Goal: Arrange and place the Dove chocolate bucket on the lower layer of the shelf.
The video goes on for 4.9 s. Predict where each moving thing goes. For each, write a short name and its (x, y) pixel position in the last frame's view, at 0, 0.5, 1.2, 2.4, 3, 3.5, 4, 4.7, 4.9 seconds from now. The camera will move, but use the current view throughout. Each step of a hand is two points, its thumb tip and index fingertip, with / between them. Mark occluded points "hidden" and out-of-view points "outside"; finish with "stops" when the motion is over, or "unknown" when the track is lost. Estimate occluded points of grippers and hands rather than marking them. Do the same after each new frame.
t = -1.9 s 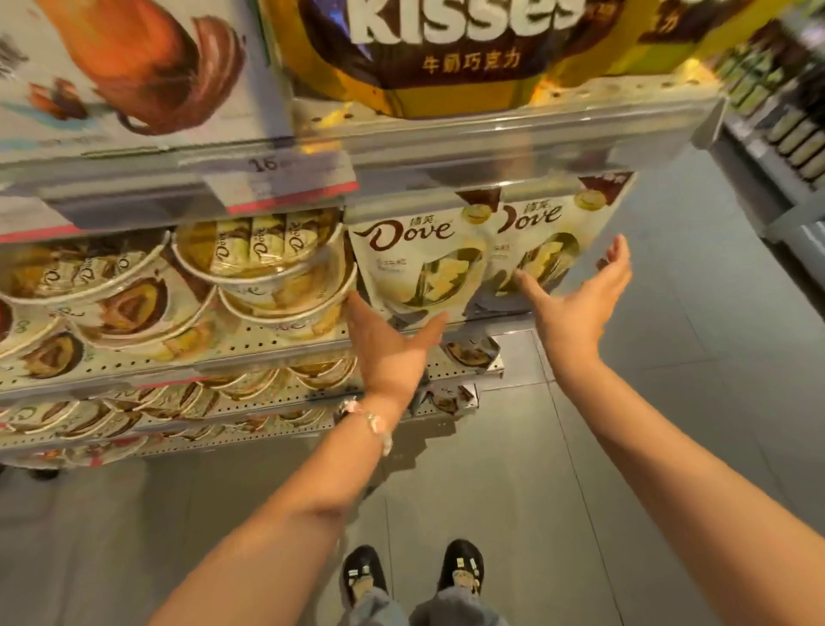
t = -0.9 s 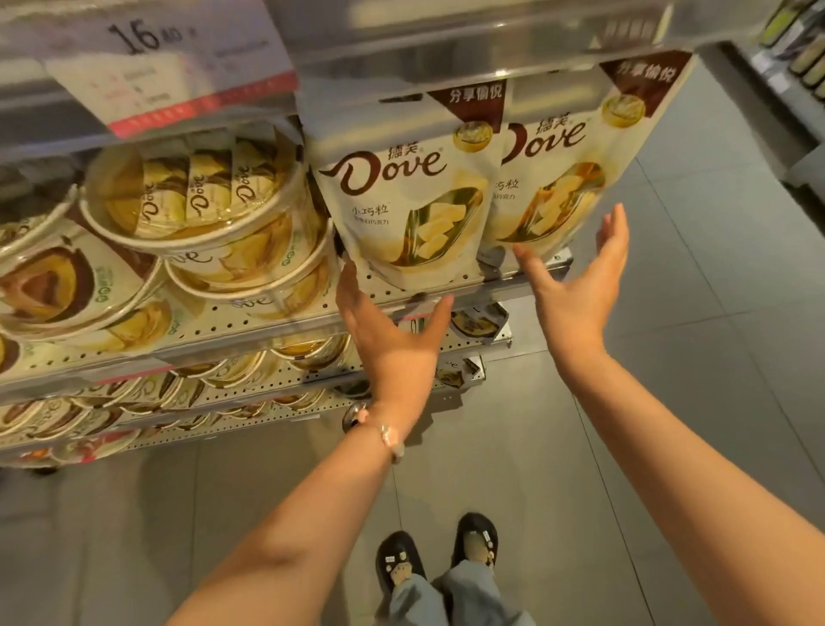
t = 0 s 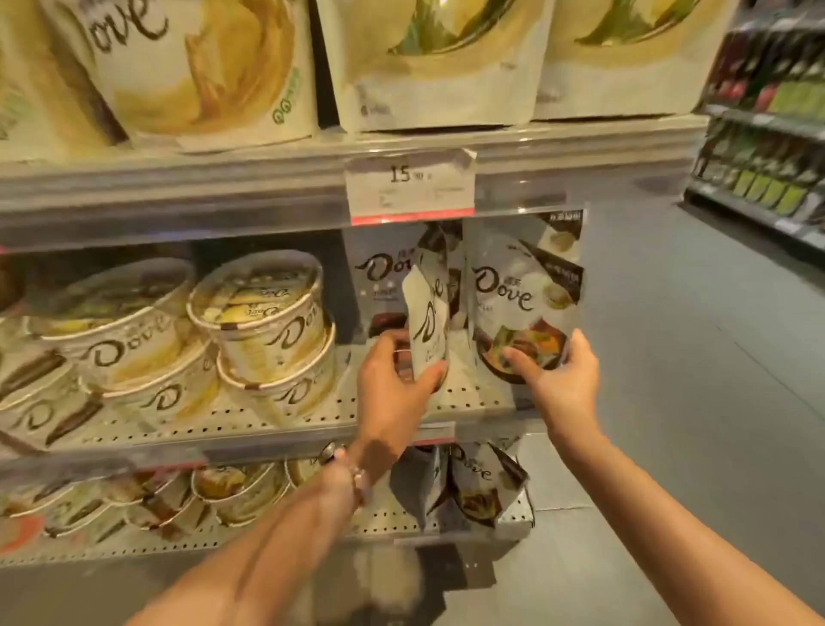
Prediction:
Dove milk chocolate pouch: (425, 316) (412, 329) stops
Dove milk chocolate pouch: (522, 307) (539, 318) stops
Dove dark chocolate pouch: (485, 484) (485, 484) (485, 484) (485, 484) (494, 476) (505, 469) (501, 469) (501, 477) (496, 481)
left hand: (445, 363)/(426, 340) (397, 355)/(387, 323) (449, 366)/(354, 322) (451, 488)/(428, 458) (414, 462)/(423, 464) (413, 447)/(406, 461) (414, 445)/(416, 443) (414, 472)/(412, 458) (403, 501)/(398, 501)
right hand: (499, 348)/(530, 327) (536, 348)/(547, 327) (508, 355)/(575, 305) (519, 467)/(526, 454) (518, 459)/(510, 456) (514, 488)/(517, 470) (522, 475)/(515, 466) (533, 468)/(548, 442) (495, 485)/(494, 479)

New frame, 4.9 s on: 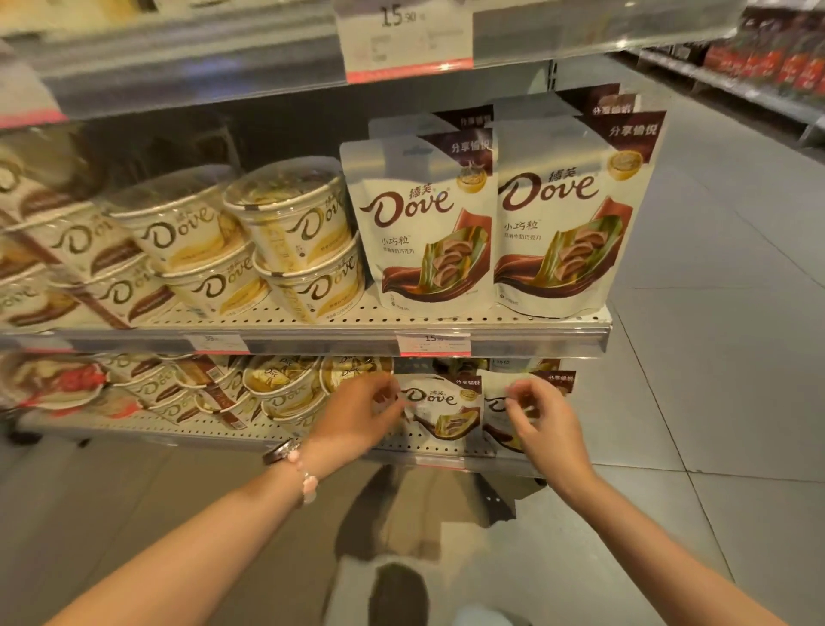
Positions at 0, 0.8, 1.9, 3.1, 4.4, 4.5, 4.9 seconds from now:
stack of yellow Dove tubs: (191, 243) (214, 239) (247, 242) (252, 239) (262, 237) stops
stack of yellow Dove tubs: (303, 239) (307, 237) (323, 238) (342, 234) (358, 233) stops
left hand: (408, 399)/(404, 399) (241, 281)/(136, 253) (232, 297)/(178, 262) (234, 294)/(161, 266) (244, 287)/(156, 268) (240, 289)/(157, 267) (238, 292)/(159, 264)
right hand: (504, 400)/(502, 392) (267, 305)/(356, 258) (271, 306)/(347, 264) (279, 306)/(368, 253) (283, 304)/(374, 257) (283, 302)/(374, 260) (281, 300)/(365, 277)

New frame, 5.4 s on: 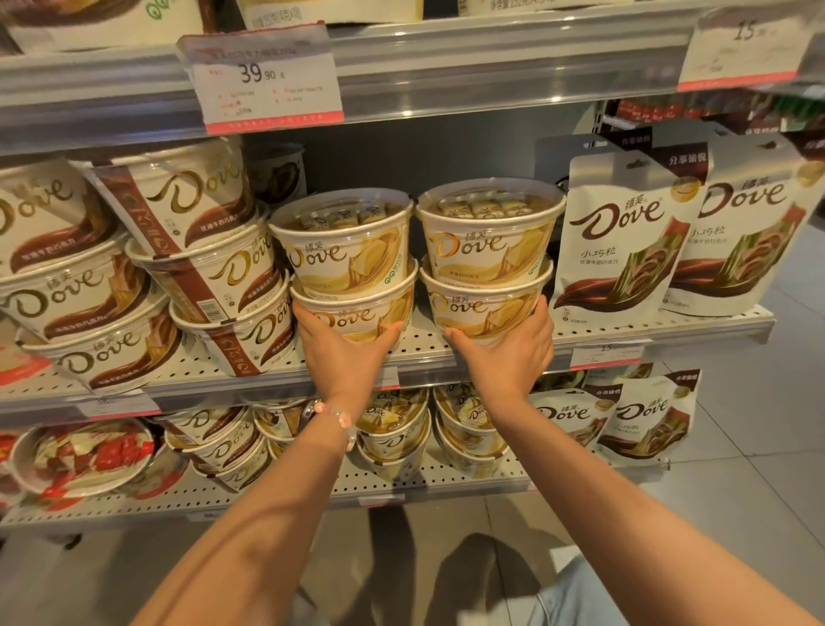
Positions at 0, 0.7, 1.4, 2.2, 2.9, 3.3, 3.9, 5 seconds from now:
stack of yellow Dove tubs: (348, 265) (354, 283) stops
stack of yellow Dove tubs: (487, 258) (495, 273) stops
stack of yellow Dove tubs: (467, 430) (467, 430) (477, 417) (473, 420) (473, 419) (478, 420) stops
left hand: (403, 321)/(296, 294) (401, 451)/(371, 429) (420, 456)/(367, 429) (404, 466)/(372, 418) (399, 456)/(364, 424) (398, 460)/(370, 429) (394, 457)/(377, 443) (423, 470)/(343, 443)
right hand: (447, 325)/(542, 294) (497, 419)/(512, 399) (448, 454)/(503, 418) (461, 469)/(486, 421) (460, 456)/(501, 419) (470, 459)/(502, 416) (474, 461)/(502, 434) (456, 470)/(512, 425)

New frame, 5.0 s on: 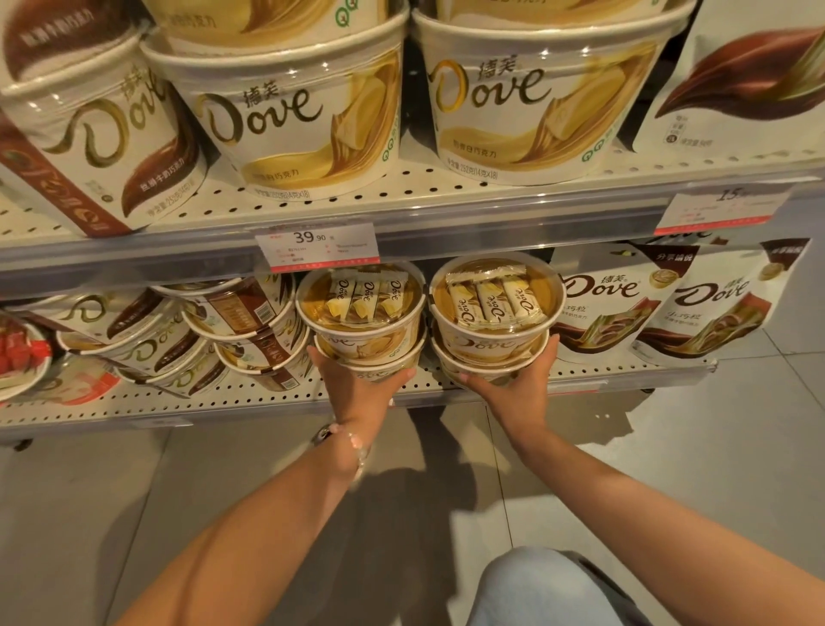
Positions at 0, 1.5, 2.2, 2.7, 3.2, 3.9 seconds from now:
stack of brown Dove tubs: (88, 114) (88, 114) (88, 114) (104, 31) (75, 22) (63, 25)
left hand: (416, 372)/(313, 339) (378, 394)/(337, 341) outside outside outside outside
right hand: (458, 374)/(534, 318) (468, 361)/(496, 318) (91, 195)/(84, 81) (12, 199)/(144, 78) outside/(123, 124) (30, 222)/(92, 78)

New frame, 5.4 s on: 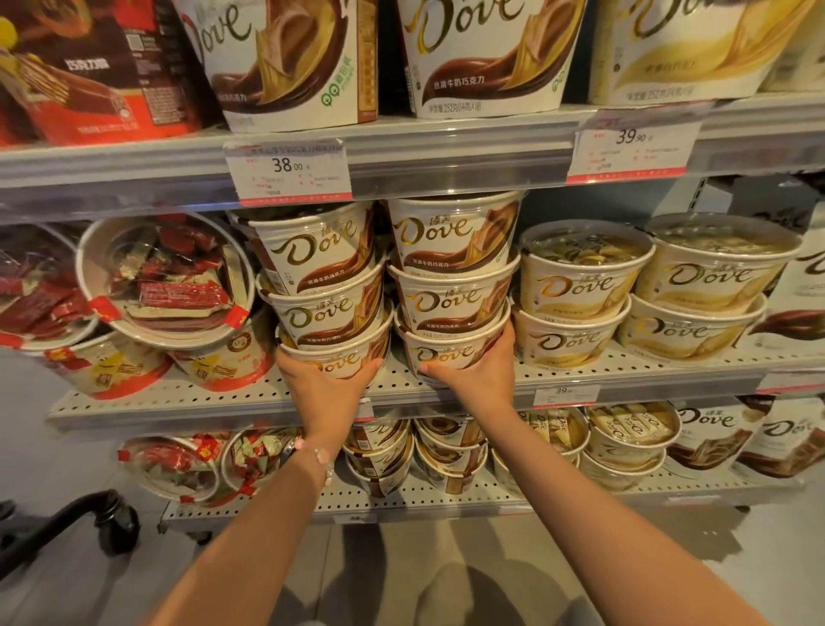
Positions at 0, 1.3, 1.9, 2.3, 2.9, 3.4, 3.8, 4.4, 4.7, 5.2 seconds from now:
stack of brown Dove tubs: (322, 290) (335, 291) (340, 293) (340, 291) (340, 289) (343, 288) (340, 286) (335, 286) stops
left hand: (381, 361)/(285, 339) (379, 364)/(288, 333) (357, 353)/(269, 300) (356, 355)/(270, 297) (345, 354)/(271, 291) (344, 351)/(267, 297) (339, 353)/(269, 295) (345, 360)/(283, 314) (341, 360)/(281, 313) (338, 385)/(279, 344)
right hand: (418, 365)/(502, 312) (368, 387)/(395, 345) (321, 381)/(375, 319) (322, 378)/(379, 319) (317, 373)/(387, 324) (321, 372)/(376, 319) (312, 372)/(381, 319) (327, 372)/(384, 326) (325, 374)/(388, 327) (373, 382)/(383, 340)

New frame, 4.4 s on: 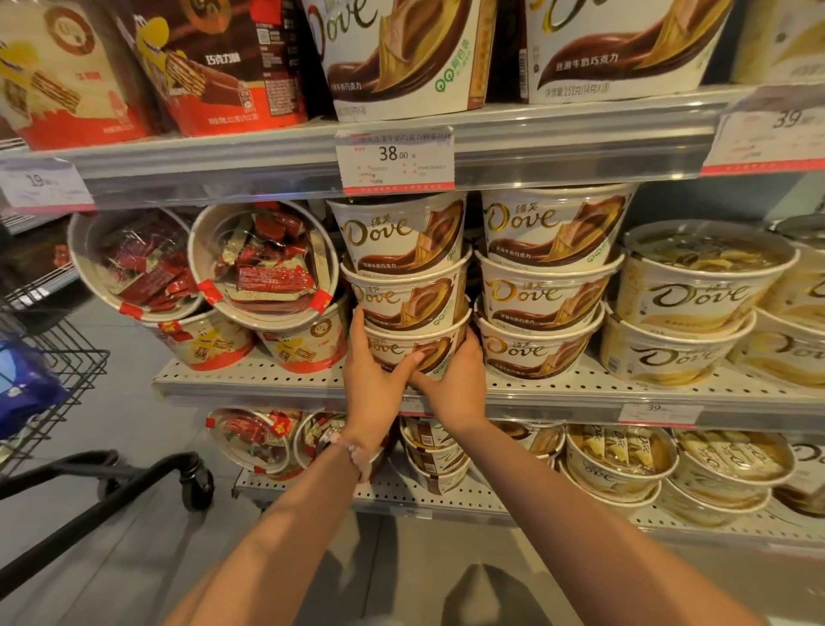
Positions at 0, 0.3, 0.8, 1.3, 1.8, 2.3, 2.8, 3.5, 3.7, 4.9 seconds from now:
left hand: (421, 354)/(364, 304) (417, 354)/(362, 303) (414, 378)/(360, 333) (441, 498)/(422, 475) (457, 480)/(415, 443) (443, 485)/(418, 442) (456, 483)/(411, 442) (446, 479)/(406, 442) stops
right hand: (402, 364)/(460, 323) (400, 366)/(463, 325) (448, 379)/(459, 337) (453, 497)/(461, 479) (429, 485)/(451, 446) (427, 483)/(459, 447) (429, 488)/(454, 446) (424, 487)/(453, 443) (426, 491)/(458, 442) (427, 484)/(465, 451)

